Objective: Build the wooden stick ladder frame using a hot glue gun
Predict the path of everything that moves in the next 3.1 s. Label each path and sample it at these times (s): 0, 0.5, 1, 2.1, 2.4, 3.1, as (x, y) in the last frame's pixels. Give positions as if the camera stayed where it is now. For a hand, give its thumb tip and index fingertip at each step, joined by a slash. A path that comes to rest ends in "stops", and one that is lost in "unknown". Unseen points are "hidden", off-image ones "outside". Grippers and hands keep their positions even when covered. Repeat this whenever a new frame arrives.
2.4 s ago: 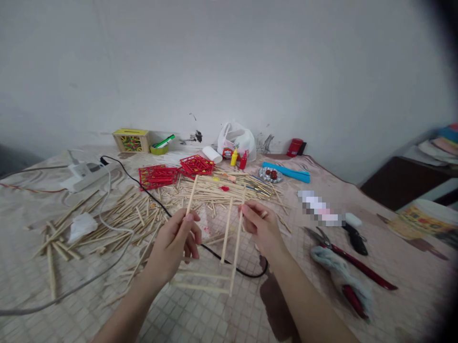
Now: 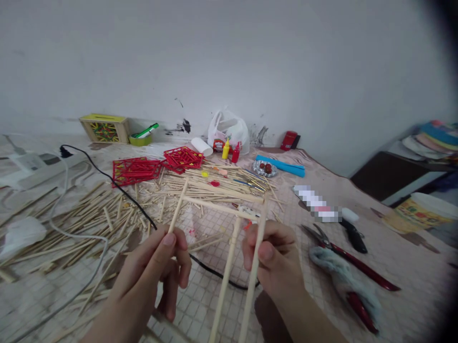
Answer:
wooden stick ladder frame: (210, 274) (213, 275) (195, 267) (199, 264) stops
short wooden stick: hidden hidden (252, 228) (241, 219) stops
left hand: (178, 235)/(185, 255) (185, 234)/(190, 261) (168, 225)/(177, 246) (170, 229)/(177, 254) (170, 229)/(177, 254) unknown
right hand: (261, 252)/(255, 244) (265, 255)/(254, 254) (266, 207)/(248, 217) (246, 230)/(247, 216) (245, 232)/(246, 219) (243, 233)/(242, 220)

